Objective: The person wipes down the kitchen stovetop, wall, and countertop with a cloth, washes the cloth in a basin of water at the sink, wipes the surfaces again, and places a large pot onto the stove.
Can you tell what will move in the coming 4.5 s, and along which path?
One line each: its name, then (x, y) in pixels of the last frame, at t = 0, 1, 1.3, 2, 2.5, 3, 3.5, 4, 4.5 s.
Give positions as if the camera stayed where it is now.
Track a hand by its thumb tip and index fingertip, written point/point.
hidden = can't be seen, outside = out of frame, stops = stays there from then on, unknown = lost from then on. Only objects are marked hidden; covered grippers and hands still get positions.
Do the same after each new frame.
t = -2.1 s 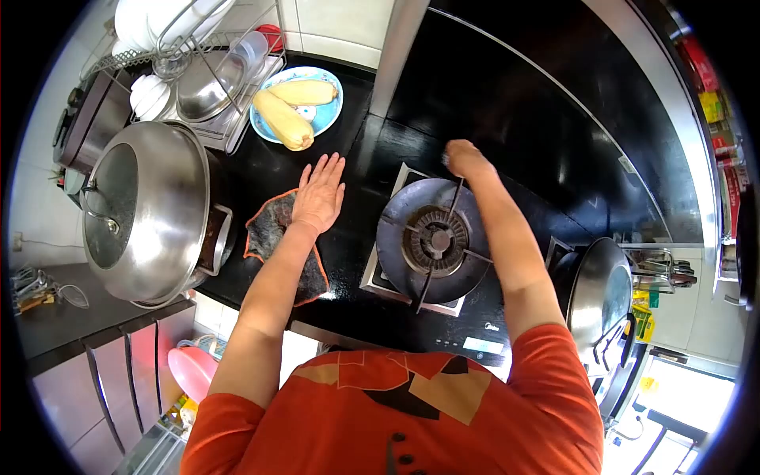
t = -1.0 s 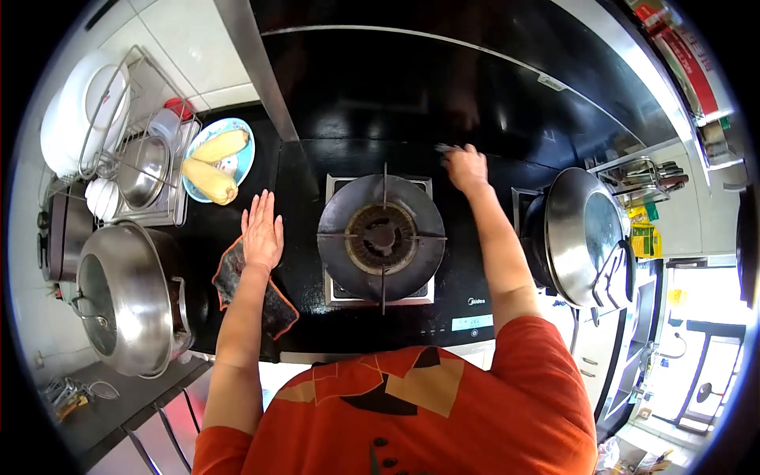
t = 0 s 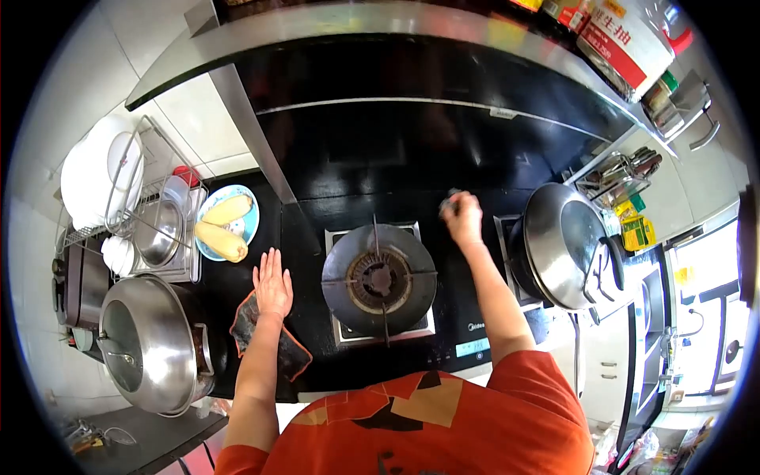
small gray steel wool scrubber: (450, 202) (286, 158) (425, 117) hidden hidden hidden hidden hidden (520, 75)
left hand: (285, 272)/(276, 250) (283, 273)/(276, 252) (284, 272)/(276, 249) (349, 226)/(341, 189) (421, 168)/(427, 124) (432, 167)/(443, 124) (446, 186)/(460, 141) (409, 190)/(418, 146) (357, 209)/(357, 168)
right hand: (448, 208)/(455, 200) (299, 173)/(298, 169) (423, 132)/(425, 122) (592, 96)/(594, 103) (627, 128)/(628, 126) (623, 131)/(622, 133) (610, 105)/(612, 106) (613, 114)/(611, 114) (511, 88)/(519, 89)

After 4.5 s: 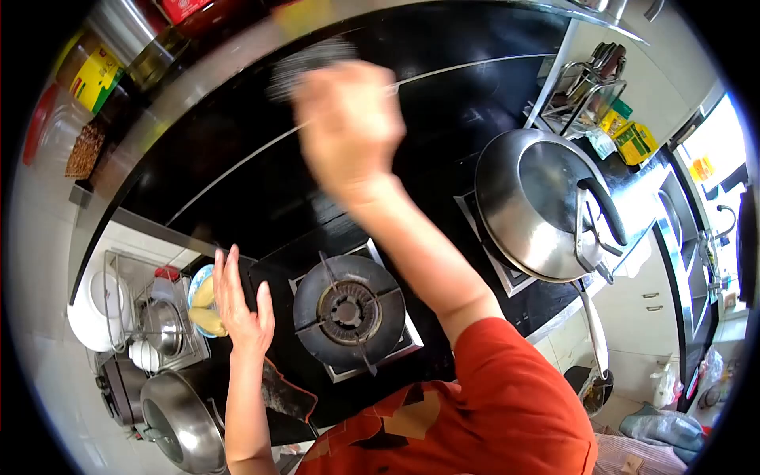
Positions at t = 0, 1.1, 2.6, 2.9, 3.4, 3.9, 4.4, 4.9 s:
small gray steel wool scrubber: (306, 65) hidden (434, 180) (420, 233) (436, 220) (445, 286) (480, 303) (534, 308)
left hand: (257, 283)/(233, 252) (276, 344)/(255, 326) (284, 352)/(265, 339) (284, 350)/(266, 338) (284, 350)/(267, 338) (284, 350)/(267, 340) (293, 398)/(272, 383) (362, 422)/(347, 405)
right hand: (307, 88)/(313, 83) (461, 160)/(457, 160) (421, 190)/(426, 187) (416, 260)/(410, 242) (431, 248)/(424, 228) (444, 315)/(433, 295) (484, 322)/(478, 300) (522, 325)/(520, 303)

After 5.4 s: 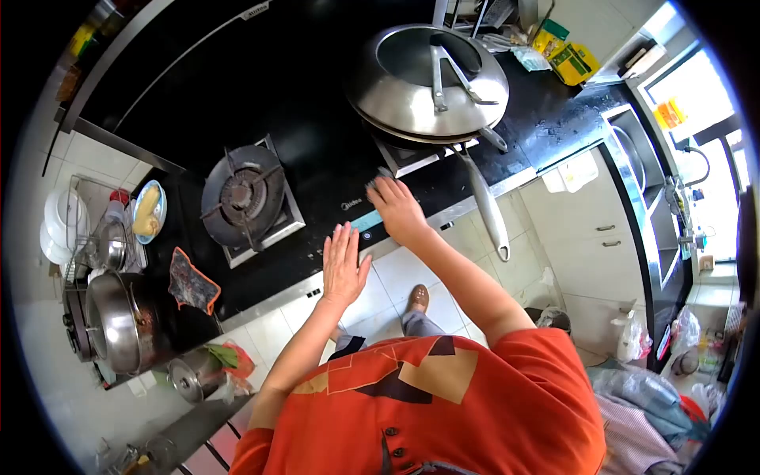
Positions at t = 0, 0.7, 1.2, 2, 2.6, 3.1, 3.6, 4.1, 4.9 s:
small gray steel wool scrubber: (381, 177) (485, 177) (509, 132) (498, 123) (438, 55) (432, 50) (427, 45) (429, 55) (467, 76)
left hand: (367, 258)/(355, 230) (449, 241)/(445, 207) (495, 211)/(490, 180) (511, 161)/(497, 141) (510, 155)/(494, 137) stops
right hand: (383, 206)/(372, 188) (476, 209)/(470, 184) (503, 154)/(500, 137) (505, 150)/(493, 134) (447, 71)/(433, 65) (365, 74)/(348, 75) (435, 57)/(426, 55) (436, 70)/(428, 66) (476, 93)/(468, 88)

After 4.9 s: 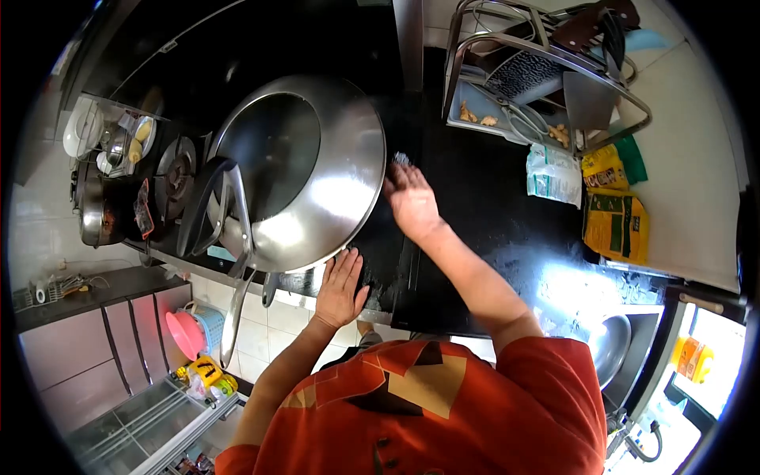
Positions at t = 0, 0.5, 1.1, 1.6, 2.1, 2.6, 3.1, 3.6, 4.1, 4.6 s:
small gray steel wool scrubber: (400, 162) (351, 345) (446, 334) (439, 236) (499, 347) (592, 345) (631, 306) (646, 339) (635, 326) (572, 396)
left hand: (366, 288)/(359, 257) (352, 299)/(348, 277) (419, 282)/(409, 273) (393, 274)/(387, 275) (416, 271)/(404, 247) (473, 294)/(491, 267) (535, 321)/(556, 299) (554, 311)/(555, 294) (536, 328)/(542, 313) (354, 369)/(354, 348)
right hand: (392, 192)/(388, 179) (377, 314)/(372, 301) (457, 294)/(456, 283) (431, 213)/(425, 201) (462, 308)/(462, 297) (561, 310)/(568, 299) (606, 288)/(607, 274) (642, 332)/(646, 329) (627, 309)/(631, 303) (403, 349)/(402, 337)

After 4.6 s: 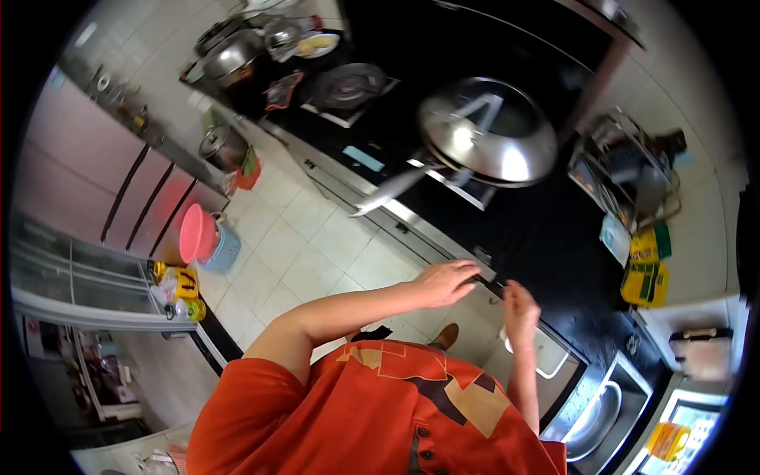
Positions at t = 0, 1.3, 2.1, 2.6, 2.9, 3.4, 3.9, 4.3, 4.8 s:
gray cloth with orange trim: (283, 90) (275, 84) (267, 104) (323, 71) (338, 64) (358, 65) (336, 78) (298, 103) (281, 95)
left hand: (472, 287)/(478, 270) (240, 132)/(237, 123) (246, 102)/(249, 96) (264, 100)/(268, 90) stops
right hand: (509, 292)/(511, 283) (265, 99)/(269, 79) (261, 91)/(261, 86) (309, 68)/(319, 63) (326, 55)/(331, 50) (342, 55)/(351, 51) (315, 76)/(323, 69) (277, 101)/(284, 93) (271, 76)/(275, 78)

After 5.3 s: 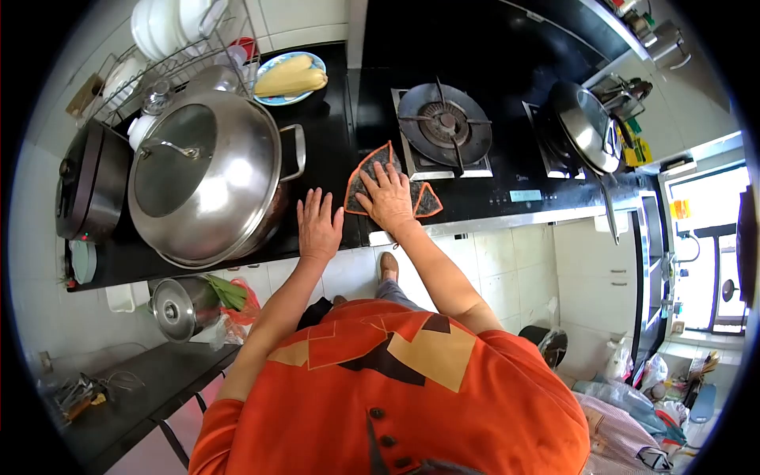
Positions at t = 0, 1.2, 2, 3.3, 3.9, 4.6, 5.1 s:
gray cloth with orange trim: (386, 184) (525, 82) outside outside (631, 55) (557, 1) outside
left hand: (340, 210)/(327, 194) (385, 167)/(376, 146) (397, 94)/(386, 83) (411, 78)/(407, 72) (471, 81)/(462, 80) (432, 85)/(425, 84) (415, 88)/(409, 86)
right hand: (362, 196)/(364, 173) (547, 83)/(535, 72) outside outside (634, 47)/(635, 47) outside outside

